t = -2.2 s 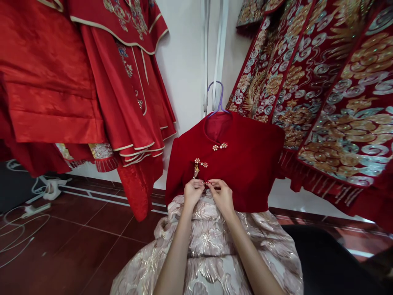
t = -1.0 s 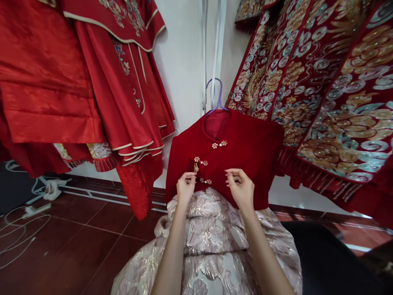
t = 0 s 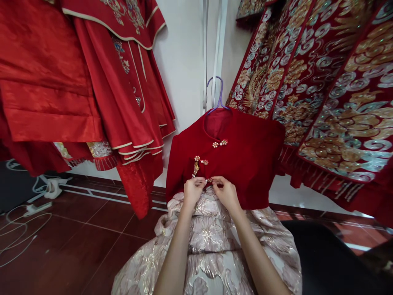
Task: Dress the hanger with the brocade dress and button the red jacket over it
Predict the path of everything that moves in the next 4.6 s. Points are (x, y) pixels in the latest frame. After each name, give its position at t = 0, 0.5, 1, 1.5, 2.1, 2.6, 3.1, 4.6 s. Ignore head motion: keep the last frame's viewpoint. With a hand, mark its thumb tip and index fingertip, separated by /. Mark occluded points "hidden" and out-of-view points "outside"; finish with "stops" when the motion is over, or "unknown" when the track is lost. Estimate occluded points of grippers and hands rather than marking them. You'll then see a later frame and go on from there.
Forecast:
red velvet jacket: (225, 157) (224, 157) (225, 157) (224, 157) (225, 157) (228, 157) (229, 158) (227, 133)
left hand: (206, 182)/(206, 180) (207, 182)/(206, 181) (210, 180)/(209, 180) (202, 161)/(205, 161) (203, 161)/(203, 156) (219, 147)/(220, 143) (223, 145)/(223, 144) (191, 145)/(181, 137)
right hand: (215, 183)/(211, 179) (214, 183)/(211, 180) (212, 187)/(214, 182) (220, 187)/(224, 183) (218, 189)/(221, 184) (239, 188)/(246, 187) (252, 200)/(246, 190) (260, 117)/(272, 122)

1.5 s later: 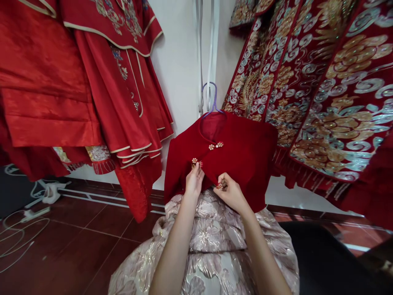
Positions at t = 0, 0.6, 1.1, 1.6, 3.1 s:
red velvet jacket: (220, 160) (220, 160) (223, 160) (225, 160) (222, 136)
left hand: (199, 164)/(201, 164) (200, 164)/(200, 159) (215, 150)/(215, 145) (218, 148)/(218, 147) (188, 148)/(178, 140)
right hand: (216, 189)/(220, 185) (214, 191)/(217, 186) (234, 189)/(240, 188) (246, 201)/(241, 192) (253, 120)/(265, 124)

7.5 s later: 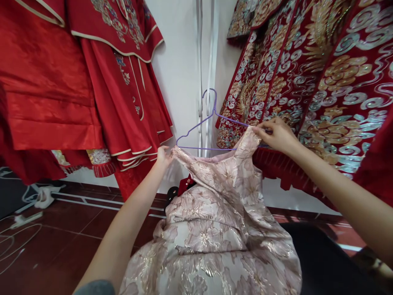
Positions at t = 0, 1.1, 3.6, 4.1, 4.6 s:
red velvet jacket: (186, 184) (186, 184) (185, 176) (211, 159) (218, 147)
left hand: (170, 149)/(168, 148) (181, 136)/(183, 138) (190, 156)/(191, 158) (179, 154)/(179, 155) (175, 135)/(176, 135)

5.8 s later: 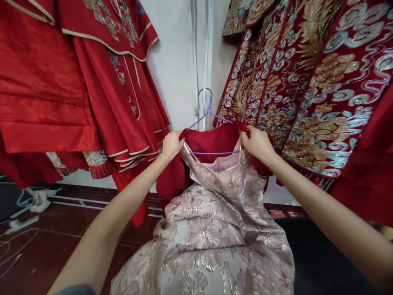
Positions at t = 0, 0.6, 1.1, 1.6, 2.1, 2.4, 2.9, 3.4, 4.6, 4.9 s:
red velvet jacket: (214, 144) (218, 140) (219, 139) (221, 139) (222, 138) (222, 139) (217, 141) (217, 143) (222, 162) (220, 164)
purple hanger: (211, 125) (210, 124) (211, 124) (211, 123) (211, 123) (210, 122) (211, 123) (211, 123) (210, 114) (210, 114)
left hand: (184, 138)/(184, 135) (183, 138)/(183, 134) (185, 139)/(184, 135) (185, 139)/(185, 135) (186, 139)/(186, 136) (185, 139)/(185, 136) (186, 140)/(185, 136) (185, 140)/(184, 137) (209, 152)/(211, 142) (210, 153)/(208, 145)
right hand: (241, 132)/(241, 134) (239, 163)/(239, 154) (287, 152)/(288, 150) (277, 169)/(289, 159) (313, 194)/(311, 188) (268, 209)/(277, 206) (242, 147)/(250, 129) (232, 144)/(233, 138) (224, 149)/(217, 143) (218, 149)/(214, 145)

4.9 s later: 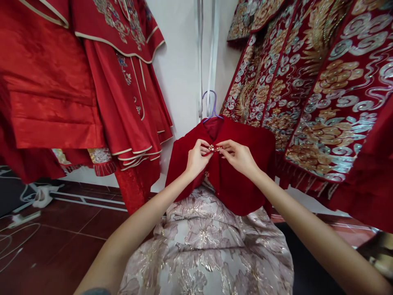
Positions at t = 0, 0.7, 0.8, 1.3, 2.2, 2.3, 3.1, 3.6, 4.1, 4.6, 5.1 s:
left hand: (212, 154)/(211, 146) (212, 154)/(215, 151) (213, 154)/(215, 151) (217, 153)/(215, 151) (219, 151)/(220, 150) (217, 149)/(218, 150) (205, 167)/(203, 164) (197, 170)/(196, 166) (198, 168)/(195, 164) (196, 168)/(196, 165) (189, 172)/(190, 168)
right hand: (221, 150)/(216, 147) (222, 151)/(216, 147) (222, 150)/(216, 147) (220, 151)/(217, 146) (222, 151)/(225, 141) (221, 161)/(228, 146) (224, 181)/(223, 167) (209, 172)/(204, 168) (202, 167)/(198, 163) (200, 166)/(197, 163) (214, 175)/(210, 173)

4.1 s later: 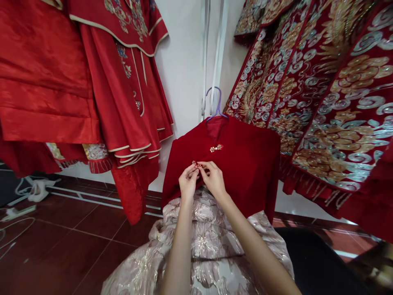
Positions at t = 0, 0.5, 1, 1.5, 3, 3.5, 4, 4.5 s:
left hand: (198, 169)/(195, 165) (196, 168)/(196, 165) (189, 173)/(190, 169) (196, 194)/(196, 189) (206, 193)/(205, 190) (203, 192)/(204, 189) (202, 191)/(204, 189) (206, 192)/(206, 189)
right hand: (202, 168)/(198, 164) (201, 167)/(197, 163) (214, 177)/(211, 175) (215, 190)/(215, 183) (209, 190)/(208, 188) (210, 189)/(209, 188) (214, 189)/(213, 186) (213, 191)/(210, 187)

